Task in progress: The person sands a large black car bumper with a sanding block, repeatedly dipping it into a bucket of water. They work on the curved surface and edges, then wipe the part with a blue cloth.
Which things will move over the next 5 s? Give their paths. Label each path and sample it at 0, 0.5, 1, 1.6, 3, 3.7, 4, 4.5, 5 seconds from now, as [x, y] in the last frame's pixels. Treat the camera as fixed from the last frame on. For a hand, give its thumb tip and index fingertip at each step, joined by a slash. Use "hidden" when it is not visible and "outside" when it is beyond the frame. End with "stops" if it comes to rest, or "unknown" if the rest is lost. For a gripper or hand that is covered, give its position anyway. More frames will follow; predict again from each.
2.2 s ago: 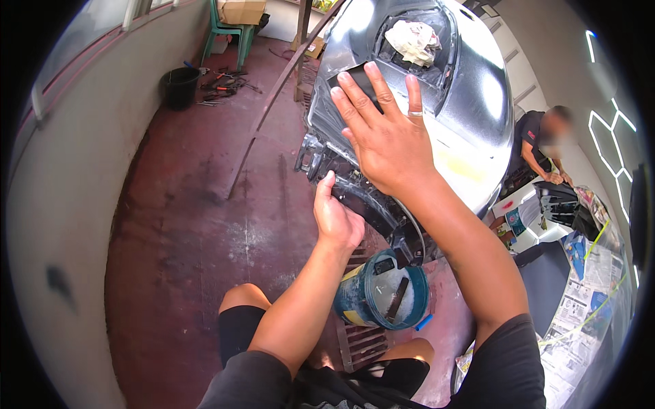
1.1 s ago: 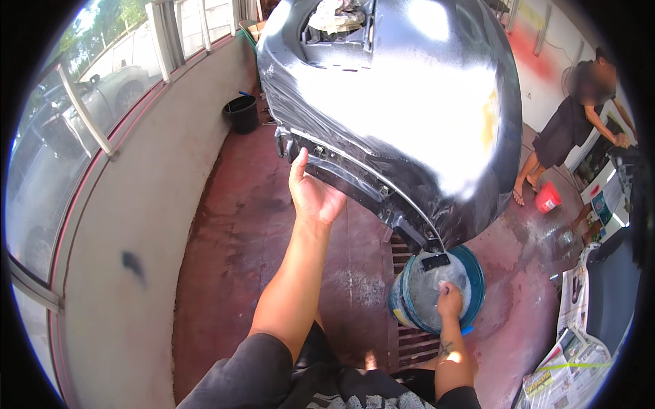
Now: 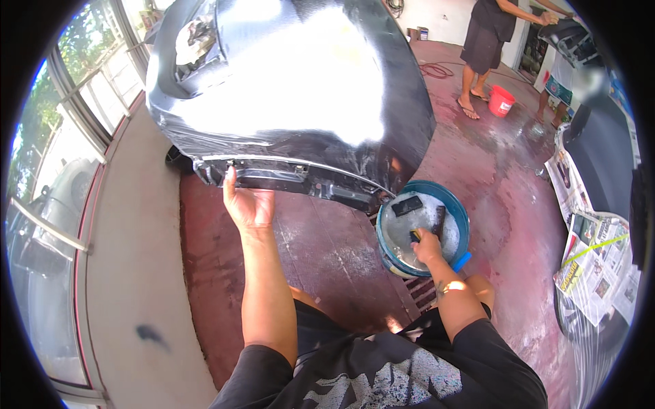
black sanding block with yellow-backed sandpaper: [417, 237] [431, 234] [279, 77] [203, 119] [367, 129] [418, 227] [415, 237] [440, 133] [372, 66]
left hand: [229, 169]/[239, 150] [211, 168]/[236, 140] [238, 162]/[253, 142] [242, 160]/[257, 139] [235, 167]/[248, 146] [238, 183]/[271, 154] [307, 178]/[324, 159] [301, 172]/[327, 157] [298, 170]/[327, 154]
right hand: [413, 246]/[416, 239] [429, 239]/[430, 232] [318, 119]/[271, 80] [242, 139]/[212, 131] [380, 148]/[343, 136] [417, 238]/[420, 227] [416, 247]/[420, 236] [436, 149]/[441, 120] [359, 106]/[375, 60]

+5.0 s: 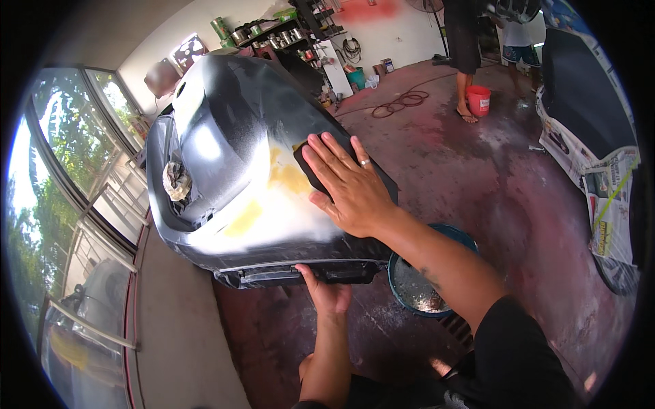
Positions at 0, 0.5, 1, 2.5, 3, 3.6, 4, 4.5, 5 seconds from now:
black sanding block with yellow-backed sandpaper: [313, 166] [304, 129] [313, 162] [444, 262] [432, 268] [431, 257] [432, 261] [435, 258] [454, 234]
right hand: [315, 206]/[314, 158] [306, 174]/[301, 128] [309, 195]/[308, 147] [432, 274]/[439, 256] [440, 274]/[435, 262] [440, 269]/[441, 262] [442, 274]/[440, 264] [435, 264]/[435, 257] [452, 244]/[450, 231]

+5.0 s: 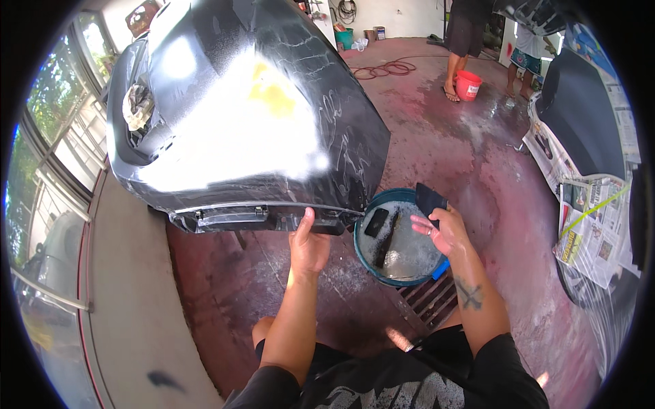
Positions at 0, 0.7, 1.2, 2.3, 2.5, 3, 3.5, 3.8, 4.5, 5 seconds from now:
black sanding block with yellow-backed sandpaper: [431, 202] [292, 159] [340, 185] [333, 208] [294, 177] [317, 191] [347, 197] [272, 44] [301, 174] [297, 176]
left hand: [302, 211]/[307, 194] [273, 221]/[301, 195] [276, 218]/[306, 193] [279, 218]/[308, 192] [276, 220]/[306, 191] [278, 219]/[306, 194] [278, 221]/[306, 197] [278, 222]/[306, 197] [282, 220]/[308, 197] [285, 220]/[307, 196]
right hand: [428, 212]/[426, 198] [312, 196]/[298, 143] [338, 204]/[332, 166] [335, 220]/[321, 187] [310, 208]/[297, 168] [316, 217]/[316, 174] [333, 216]/[340, 170] [268, 93]/[278, 48] [301, 204]/[292, 156] [315, 214]/[301, 176]

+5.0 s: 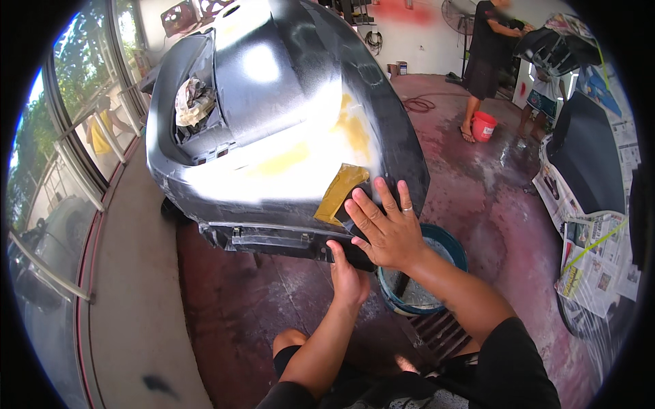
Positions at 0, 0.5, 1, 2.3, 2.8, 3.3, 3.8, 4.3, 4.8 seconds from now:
black sanding block with yellow-backed sandpaper: [348, 202] [431, 253] [404, 285] [414, 268] [390, 106] [349, 98] [366, 178] [358, 184] [331, 111]
right hand: [359, 240]/[354, 203] [431, 259]/[437, 245] [404, 288]/[405, 280] [420, 266]/[422, 263] [391, 143]/[404, 100] [343, 147]/[353, 98] [353, 192]/[357, 141] [343, 200]/[350, 144] [324, 165]/[339, 106]

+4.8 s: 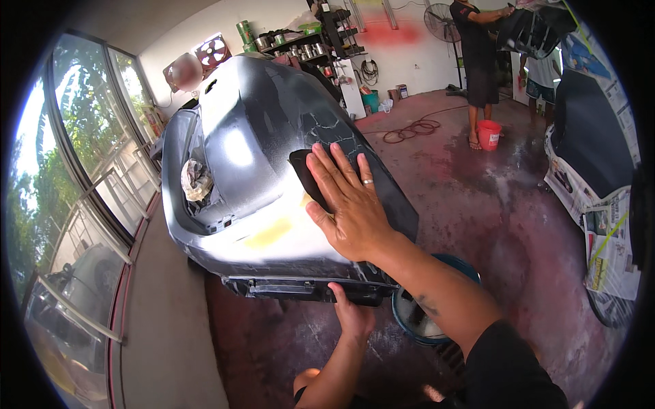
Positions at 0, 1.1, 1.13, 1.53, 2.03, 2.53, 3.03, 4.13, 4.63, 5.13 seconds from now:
black sanding block with yellow-backed sandpaper: [310, 176] [404, 307] [405, 307] [405, 307] [405, 307] [405, 306] [412, 319] [366, 230] [435, 300] [453, 264]
left hand: [325, 286]/[346, 267] [324, 236]/[323, 191] [324, 239]/[323, 196] [318, 209]/[302, 162] unknown
right hand: [312, 225]/[317, 170] [401, 313]/[402, 304] [400, 313]/[401, 303] [402, 313]/[403, 303] [402, 314]/[403, 303] [406, 309]/[408, 297] [411, 318]/[414, 318] [367, 249]/[360, 212] [438, 311]/[438, 305] [451, 266]/[460, 249]

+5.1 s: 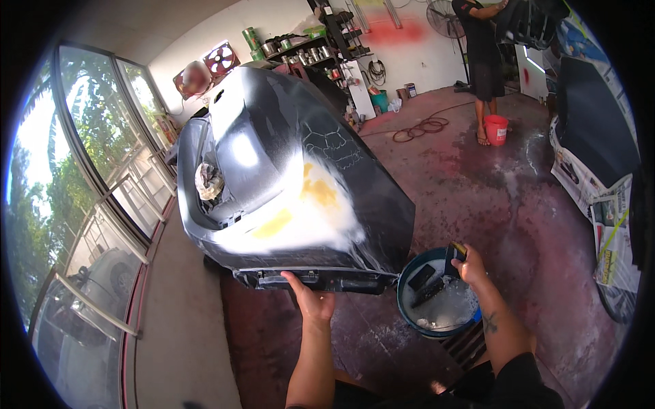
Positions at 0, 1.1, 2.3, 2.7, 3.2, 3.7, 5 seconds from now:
black sanding block with yellow-backed sandpaper: [455, 260] [318, 164] [326, 166] [325, 197] [316, 194] [442, 259] hidden
left hand: [282, 274]/[302, 254] [281, 278]/[302, 257] [284, 276]/[304, 255] [280, 278]/[301, 257] [280, 277]/[301, 256] [304, 281]/[319, 276] [334, 223]/[313, 169]
right hand: [453, 262]/[462, 245] [300, 168]/[329, 146] [303, 173]/[334, 152] [304, 206]/[334, 184] [294, 202]/[323, 179] [439, 255]/[447, 253] [435, 324]/[435, 314]

